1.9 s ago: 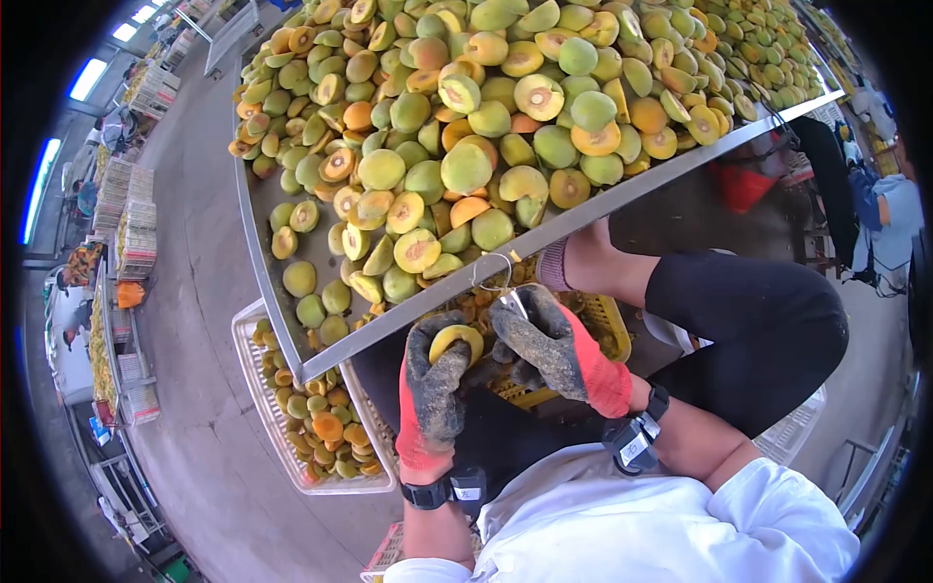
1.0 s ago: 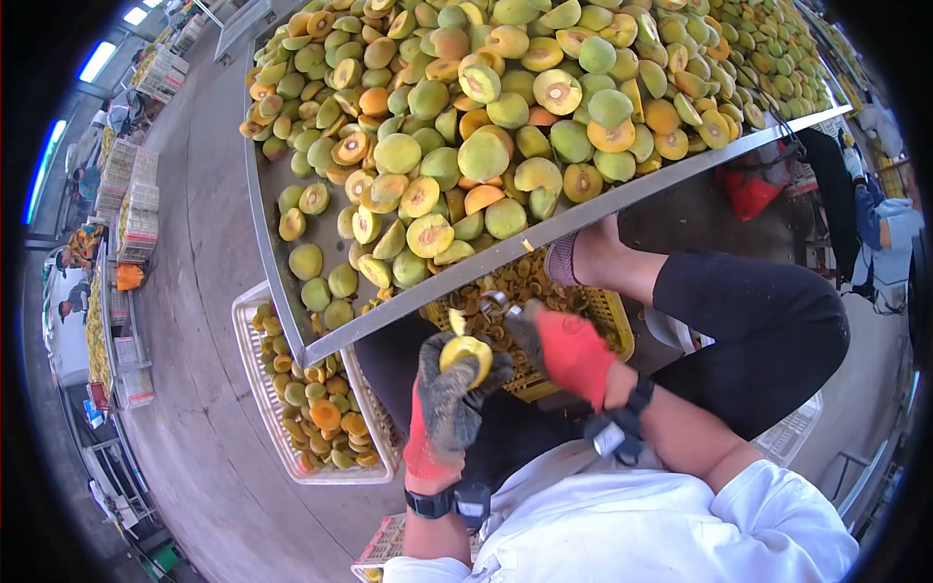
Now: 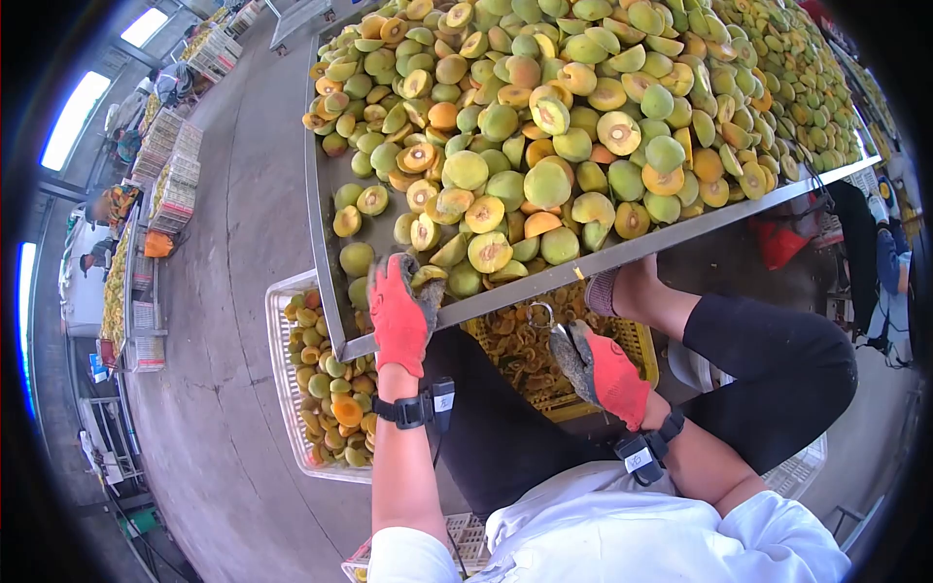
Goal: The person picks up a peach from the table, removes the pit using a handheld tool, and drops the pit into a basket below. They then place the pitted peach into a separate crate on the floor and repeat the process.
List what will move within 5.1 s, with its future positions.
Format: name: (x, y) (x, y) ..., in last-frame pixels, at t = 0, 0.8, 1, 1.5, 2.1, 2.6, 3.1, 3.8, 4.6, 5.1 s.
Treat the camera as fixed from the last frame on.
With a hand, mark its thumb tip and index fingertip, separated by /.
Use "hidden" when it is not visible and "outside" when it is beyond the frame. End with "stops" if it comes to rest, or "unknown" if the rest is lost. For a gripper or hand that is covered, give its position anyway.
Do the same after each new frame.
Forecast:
metal loop pitting tool: (551, 324) (527, 364) (525, 369) (524, 377) (520, 389) (523, 391) (533, 368) (539, 335) (555, 326) (551, 329)
yellow-green peach half: (424, 277) (497, 348) (502, 355) (506, 359) (505, 360) (509, 361) (458, 323) (505, 350) (418, 367) hidden
green peach half with orange flesh: (450, 251) (450, 251) (450, 251) (450, 251) (450, 251) (450, 251) (450, 251) (450, 251) (450, 251) (423, 269)
left hand: (432, 285)/(402, 261) (475, 335)/(482, 311) (468, 342)/(462, 307) (459, 319)/(504, 335) (463, 355)/(508, 330) (454, 343)/(520, 335) (410, 305)/(456, 294) (487, 340)/(496, 324) (391, 369)/(403, 347) (432, 278)/(401, 265)
right hand: (583, 332)/(559, 339) (533, 405)/(531, 375) (534, 405)/(531, 376) (553, 409)/(545, 376) (526, 426)/(520, 417) (541, 429)/(525, 430) (537, 409)/(539, 403) (550, 371)/(543, 357) (587, 331)/(567, 331) (578, 339)/(558, 345)

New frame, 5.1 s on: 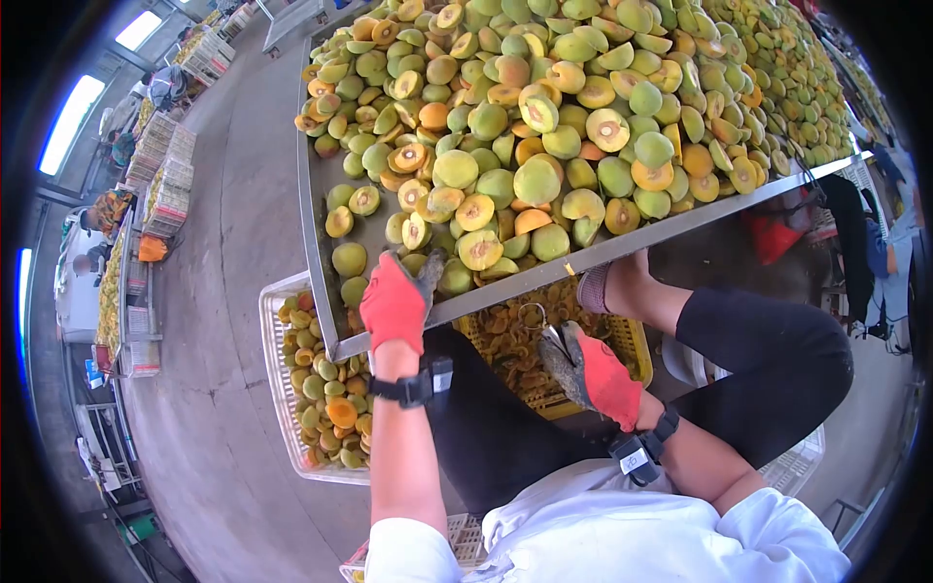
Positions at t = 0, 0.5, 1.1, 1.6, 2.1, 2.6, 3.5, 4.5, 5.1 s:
metal loop pitting tool: (542, 325) (526, 324) (521, 357) (519, 367) (517, 367) (514, 382) (508, 383) (519, 368) (539, 319)
green peach half with orange flesh: (414, 267) (419, 315) (508, 332) (509, 337) (499, 333) (506, 351) (499, 354) (465, 319) hidden
left hand: (423, 277)/(392, 264) (389, 298)/(417, 284) (438, 316)/(499, 306) (447, 300)/(514, 318) (438, 312)/(496, 303) (466, 289)/(520, 326) (432, 318)/(508, 324) (406, 306)/(465, 288) (302, 341)/(304, 322)
right hand: (569, 334)/(550, 341) (536, 365)/(539, 356) (535, 395)/(531, 358) (532, 401)/(525, 366) (523, 411)/(517, 381) (519, 419)/(510, 400) (517, 420)/(508, 416) (530, 406)/(533, 403) (552, 337)/(541, 339)

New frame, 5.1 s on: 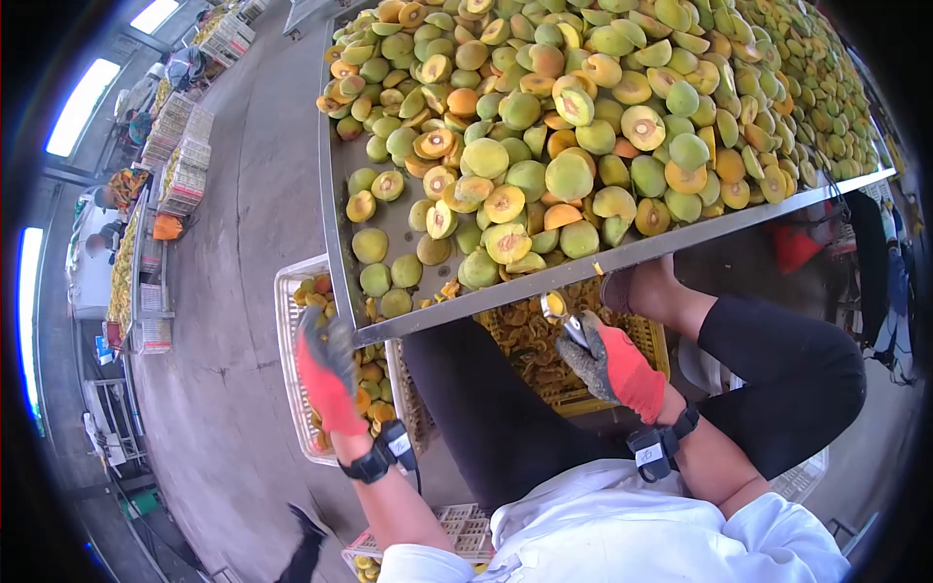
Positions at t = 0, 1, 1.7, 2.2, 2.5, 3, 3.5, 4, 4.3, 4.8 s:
metal loop pitting tool: (564, 318) (550, 322) (537, 365) (543, 367) (537, 372) (542, 380) (534, 381) (541, 382) (539, 379) (542, 357)
green peach half with orange flesh: (407, 271) (460, 319) (520, 342) (522, 344) (518, 345) (531, 349) (520, 353) (524, 355) (509, 328) (513, 327)
left hand: (319, 330)/(321, 310) (406, 308)/(459, 292) (456, 336)/(526, 315) (455, 332)/(535, 315) (462, 330)/(527, 316) (492, 294)/(550, 328) (473, 312)/(537, 324) (489, 310)/(539, 332) (454, 297)/(514, 300) (479, 311)/(485, 280)
right hand: (577, 338)/(565, 339) (561, 363)/(560, 346) (549, 399)/(551, 369) (551, 395)/(537, 385) (547, 394)/(532, 375) (546, 415)/(538, 382) (539, 415)/(531, 410) (549, 423)/(538, 422) (552, 420)/(537, 391) (553, 399)/(550, 377)

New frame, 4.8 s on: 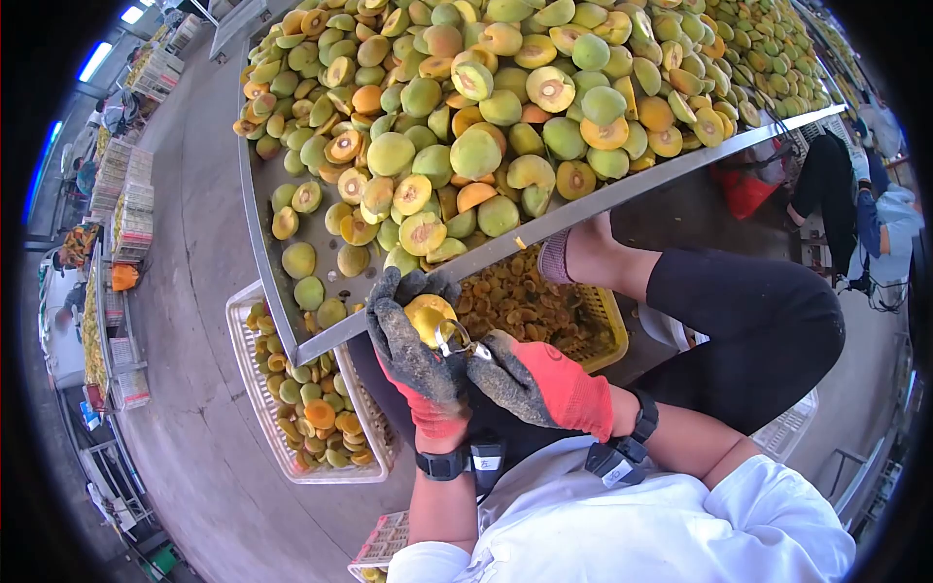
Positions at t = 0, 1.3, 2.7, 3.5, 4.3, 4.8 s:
metal loop pitting tool: (466, 345) (490, 306) (512, 311) (475, 353) (479, 364) (478, 369)
yellow-green peach half: hidden hidden (451, 324) (449, 343) (458, 338) (461, 347)
left hand: (387, 310)/(394, 276) (352, 238)/(340, 238) (387, 313)/(431, 289) (382, 321)/(450, 318) (405, 299)/(464, 310) (446, 291)/(482, 336)
right hand: (486, 387)/(480, 364) (502, 352)/(497, 336) (503, 346)/(511, 320) (495, 382)/(489, 354) (488, 403)/(481, 380) (488, 380)/(484, 397)

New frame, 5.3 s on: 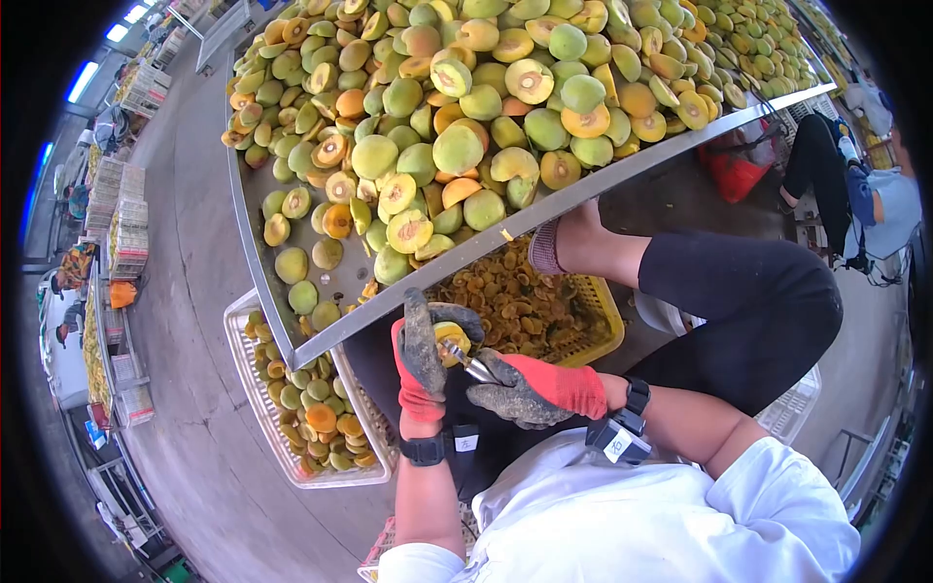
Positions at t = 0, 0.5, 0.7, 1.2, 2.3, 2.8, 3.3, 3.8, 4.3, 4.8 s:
metal loop pitting tool: (469, 361) (464, 367) (463, 359) (466, 320) (495, 300) (483, 302) (468, 303) (462, 324) (463, 345) (467, 362)
yellow-green peach half: (450, 343) (448, 344) (444, 329) (442, 320) (446, 358) hidden hidden hidden hidden hidden
orange peach half: (337, 220) (337, 220) (337, 220) (337, 220) (337, 220) (337, 220) (323, 243) (409, 312) (436, 334) (437, 338)
left hand: (414, 298)/(467, 323) (409, 302)/(470, 322) (386, 306)/(449, 301) (423, 330)/(417, 288) (415, 357)/(432, 321) (254, 319)/(243, 298) (324, 240)/(316, 241) (420, 298)/(411, 268) (417, 308)/(412, 273) (392, 313)/(410, 283)
right hand: (478, 395)/(479, 398) (474, 404)/(466, 400) (473, 391)/(463, 389) (475, 350)/(467, 344) (514, 308)/(500, 325) (515, 302)/(492, 313) (496, 331)/(479, 308) (476, 366)/(474, 340) (484, 379)/(468, 352) (479, 398)/(461, 378)

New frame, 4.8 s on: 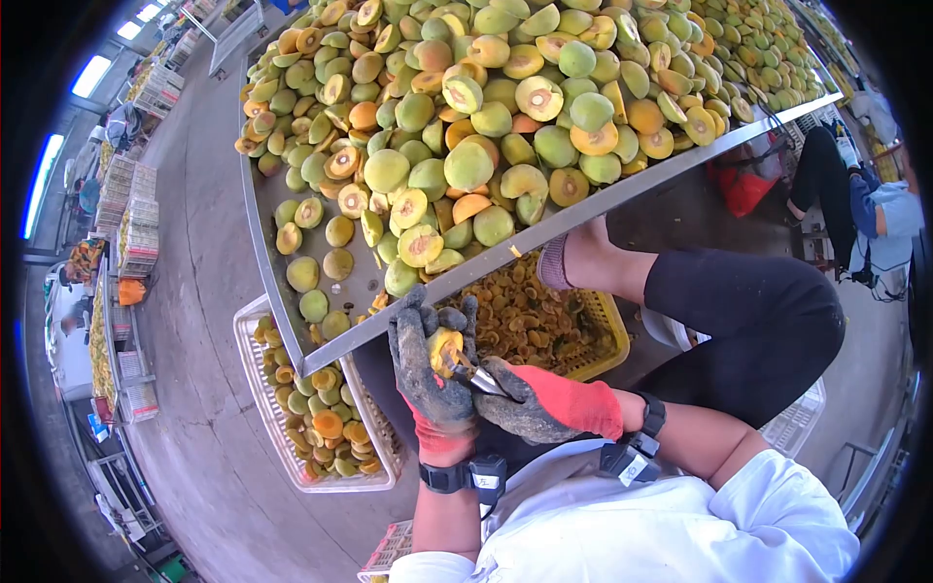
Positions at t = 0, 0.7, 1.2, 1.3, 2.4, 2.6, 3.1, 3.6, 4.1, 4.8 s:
metal loop pitting tool: (474, 375) (462, 389) (468, 319) (490, 296) (476, 334) (478, 332) (510, 315) (480, 341) (460, 351) (475, 361)
orange peach half: (445, 351) (447, 361) (443, 327) (460, 324) (458, 347) (457, 353) (278, 396) hidden hidden hidden
brownish-yellow peach half: (338, 264) (338, 264) (338, 264) (338, 264) (338, 264) (338, 264) (338, 264) (339, 262) (393, 330) (448, 341)
left hand: (402, 326)/(420, 297) (394, 327)/(455, 346) (443, 318)/(428, 286) (453, 326)/(446, 295) (442, 351)/(443, 333) (445, 355)/(445, 338) (266, 393)/(269, 376) (334, 259)/(314, 251) (402, 314)/(369, 293) (394, 345)/(452, 313)
right hand: (484, 410)/(467, 391) (478, 432)/(471, 427) (490, 347)/(475, 361) (505, 323)/(495, 342) (501, 347)/(485, 350) (506, 347)/(507, 344) (522, 320)/(510, 333) (510, 345)/(495, 348) (485, 386)/(476, 362) (487, 397)/(480, 382)

